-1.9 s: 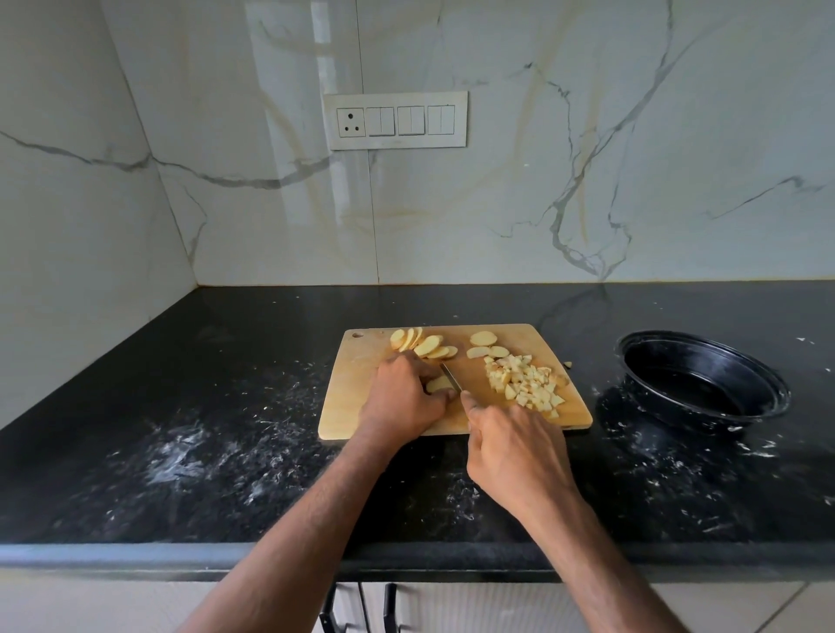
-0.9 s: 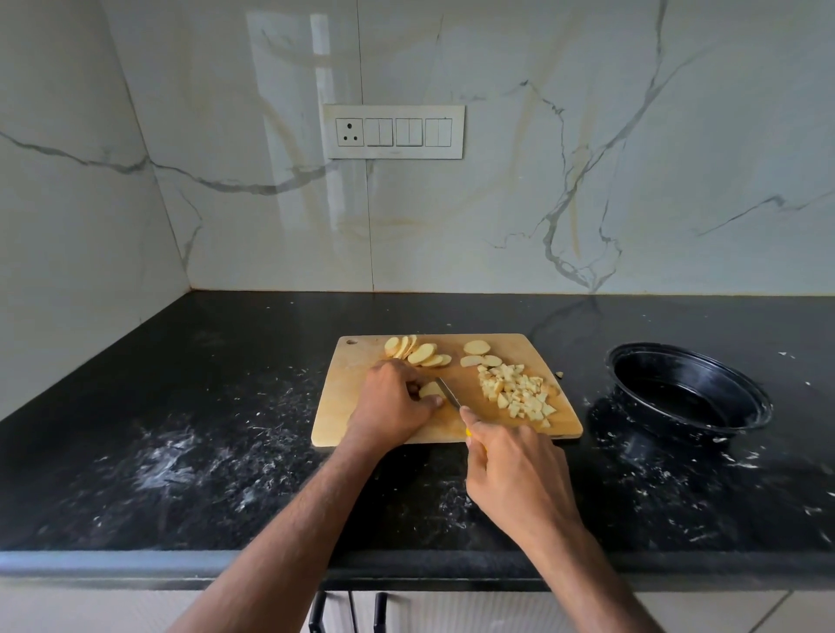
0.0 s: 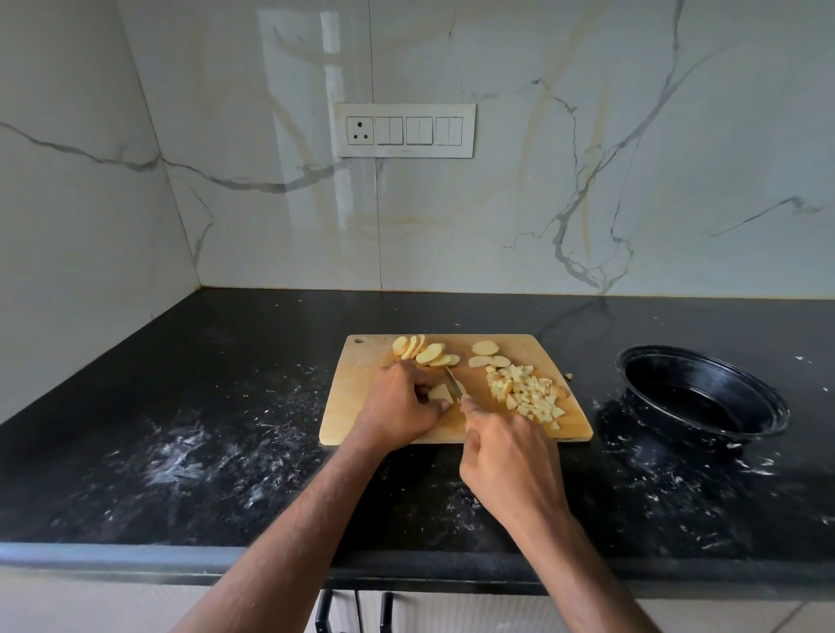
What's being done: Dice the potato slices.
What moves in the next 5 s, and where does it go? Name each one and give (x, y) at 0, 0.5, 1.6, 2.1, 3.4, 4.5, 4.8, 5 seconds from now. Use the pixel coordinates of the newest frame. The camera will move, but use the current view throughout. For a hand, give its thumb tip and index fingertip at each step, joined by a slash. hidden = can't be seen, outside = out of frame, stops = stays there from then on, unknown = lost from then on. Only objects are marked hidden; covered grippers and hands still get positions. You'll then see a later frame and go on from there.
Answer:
yellow-handled knife: (463, 395) (461, 408) (455, 401) (453, 405) (460, 410) (445, 404) (460, 420) (473, 410)
left hand: (446, 400)/(437, 392) (446, 397)/(433, 392) (447, 403)/(438, 391) (441, 399)/(437, 392) (432, 398)/(432, 388) (425, 397)/(432, 400) (427, 391)/(431, 392) (423, 389)/(433, 376)
right hand: (464, 423)/(460, 390) (465, 433)/(457, 398) (459, 422)/(454, 390) (456, 427)/(448, 398) (463, 426)/(454, 395) (449, 423)/(441, 402) (469, 443)/(458, 415) (475, 429)/(471, 399)

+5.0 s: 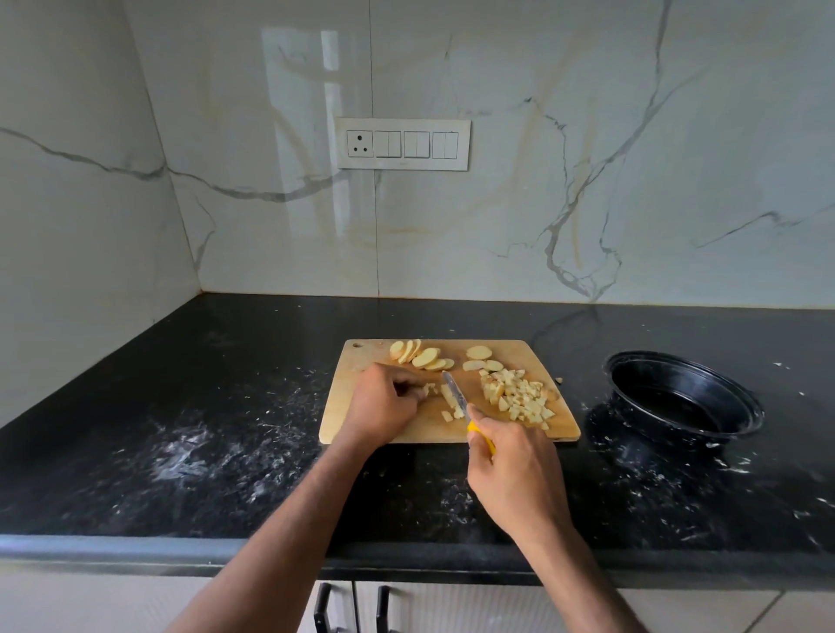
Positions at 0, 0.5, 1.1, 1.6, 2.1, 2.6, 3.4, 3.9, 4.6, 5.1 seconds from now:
yellow-handled knife: (466, 410) (431, 408) (456, 413) (437, 422) (458, 420) (466, 419) (487, 389) (484, 393) (481, 393) (479, 400)
round potato slice: (397, 348) (397, 348) (397, 348) (397, 348) (397, 348) (397, 348) (397, 348) hidden hidden (434, 381)
left hand: (419, 391)/(429, 379) (397, 371)/(403, 371) (412, 378)/(415, 378) (415, 380)/(416, 380) (415, 384)/(419, 383) (416, 384)/(420, 384) (412, 371)/(419, 362) (420, 363)/(422, 347) (412, 350)/(418, 341) (429, 376)/(429, 367)
right hand: (468, 428)/(464, 400) (437, 428)/(430, 397) (456, 416)/(458, 393) (438, 430)/(436, 403) (463, 435)/(457, 397) (476, 436)/(464, 399) (482, 407)/(485, 371) (481, 407)/(485, 376) stops

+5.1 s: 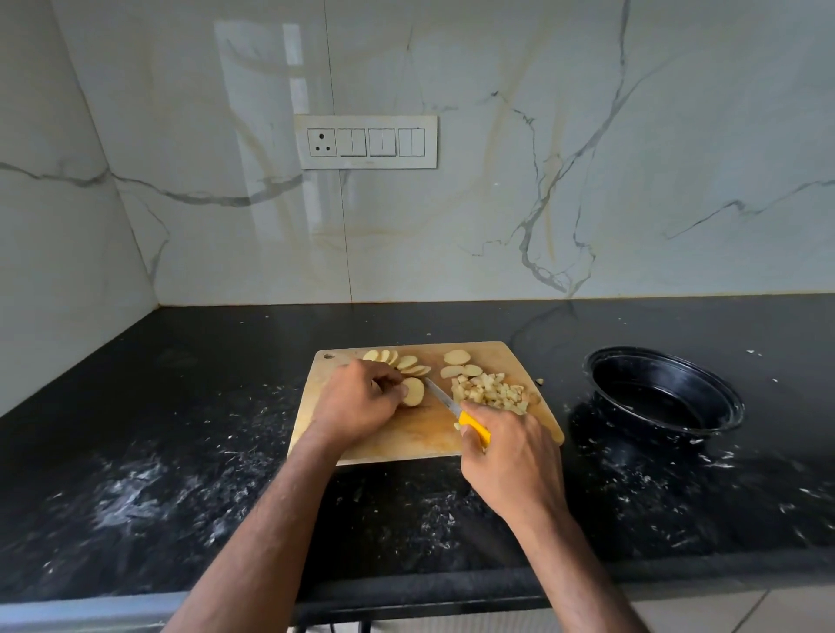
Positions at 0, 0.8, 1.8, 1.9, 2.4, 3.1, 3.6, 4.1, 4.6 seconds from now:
yellow-handled knife: (458, 411) (454, 410) (435, 415) (435, 415) (447, 436) (437, 411) (430, 415) (439, 434) (449, 428)
round potato slice: (411, 392) (413, 404) stops
left hand: (404, 387)/(405, 376) (419, 410)/(421, 395) (421, 419)/(431, 391) (422, 417)/(431, 394) (425, 416)/(435, 399) (423, 417)/(417, 361) (423, 415)/(416, 367) (422, 415)/(429, 401) (420, 418)/(411, 373)
right hand: (459, 425)/(460, 388) (455, 420)/(452, 390) (435, 434)/(430, 392) (435, 436)/(432, 394) (453, 461)/(445, 415) (439, 431)/(436, 392) (435, 431)/(428, 407) (444, 454)/(435, 415) (449, 453)/(443, 414)

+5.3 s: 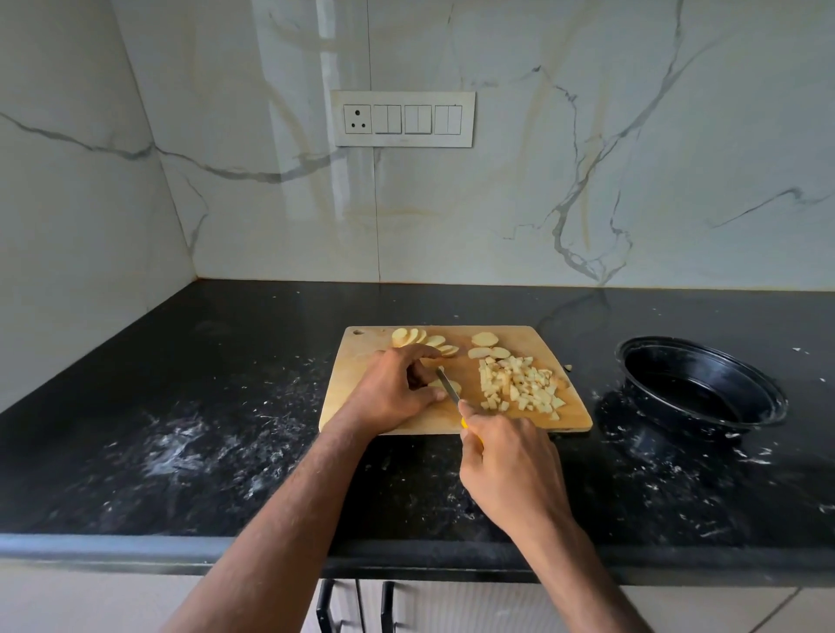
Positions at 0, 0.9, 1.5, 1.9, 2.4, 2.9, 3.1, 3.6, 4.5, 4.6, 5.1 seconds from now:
yellow-handled knife: (459, 402) (476, 425) (458, 403) (449, 397) (465, 423) (461, 398) (455, 404) (449, 402) (494, 409) (496, 396) (494, 395)
left hand: (445, 392)/(441, 352) (448, 394)/(456, 381) (438, 391)/(437, 367) (439, 392)/(439, 370) (440, 390)/(450, 380) (431, 392)/(439, 373) (431, 390)/(435, 374) (430, 390)/(434, 373) (443, 395)/(450, 372) (453, 397)/(457, 373) (466, 380)/(457, 377)
right hand: (461, 423)/(455, 392) (488, 448)/(471, 411) (462, 423)/(456, 387) (453, 412)/(446, 402) (469, 449)/(459, 407) (459, 418)/(455, 380) (458, 420)/(452, 383) (455, 419)/(446, 396) (500, 427)/(493, 393) (498, 416)/(492, 380) (496, 416)/(492, 377)

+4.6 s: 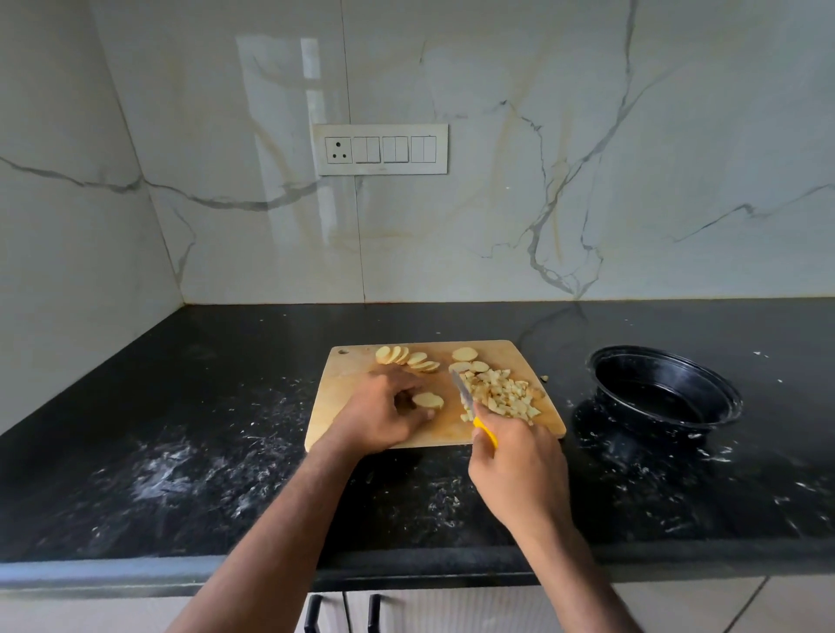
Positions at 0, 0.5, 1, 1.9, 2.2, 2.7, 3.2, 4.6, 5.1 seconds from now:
yellow-handled knife: (472, 407) (470, 406) (465, 411) (464, 411) (452, 413) stops
left hand: (433, 410)/(437, 387) (445, 393)/(437, 391) (444, 402)/(422, 400) (455, 417)/(427, 412) (440, 414)/(417, 413) (441, 407)/(414, 412) (444, 405)/(421, 405) (441, 397)/(423, 394) (447, 406)/(421, 405)
right hand: (474, 426)/(468, 392) (472, 426)/(468, 389) (466, 433)/(463, 396) (464, 433)/(463, 396) (456, 445)/(451, 400) (455, 440)/(453, 397) (453, 442)/(453, 398) (453, 441)/(449, 404) (456, 433)/(453, 402)

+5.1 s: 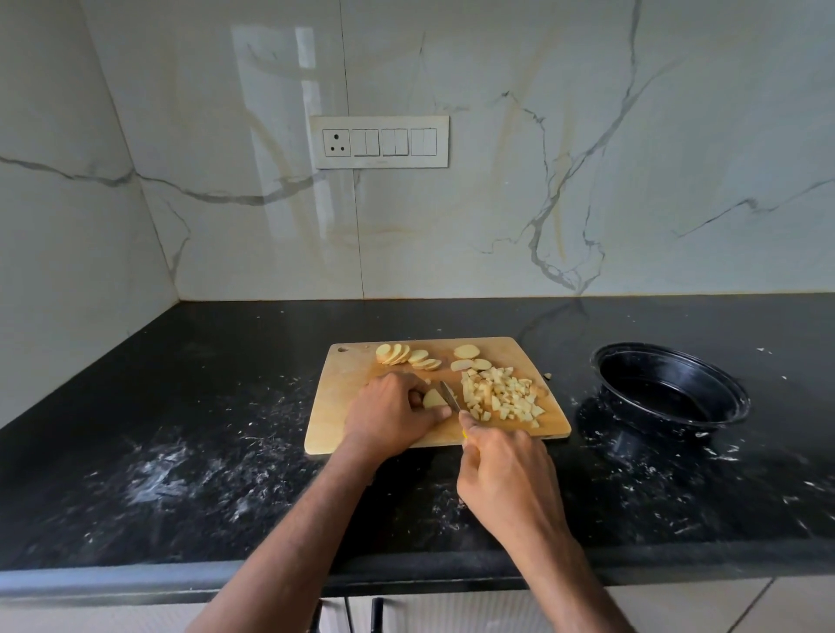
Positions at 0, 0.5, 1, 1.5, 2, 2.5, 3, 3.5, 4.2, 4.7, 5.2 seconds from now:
yellow-handled knife: (461, 411) (453, 413) (453, 413) (451, 413) (446, 410) (452, 411) (445, 410) (443, 409) (448, 425) (449, 410) (443, 409)
left hand: (450, 406)/(423, 405) (444, 403)/(429, 389) (441, 401)/(432, 388) (440, 400)/(432, 389) (436, 400)/(433, 387) (425, 404)/(420, 392) (428, 398)/(425, 382) (428, 399)/(428, 391) (431, 394)/(429, 381) (413, 387)/(420, 382) (406, 386)/(412, 376)
right hand: (461, 434)/(456, 402) (452, 442)/(449, 405) (454, 436)/(448, 409) (453, 439)/(449, 412) (450, 444)/(442, 407) (450, 436)/(447, 401) (448, 427)/(443, 399) (448, 426)/(445, 414) (451, 444)/(448, 409) (449, 433)/(444, 397) (442, 430)/(440, 392)

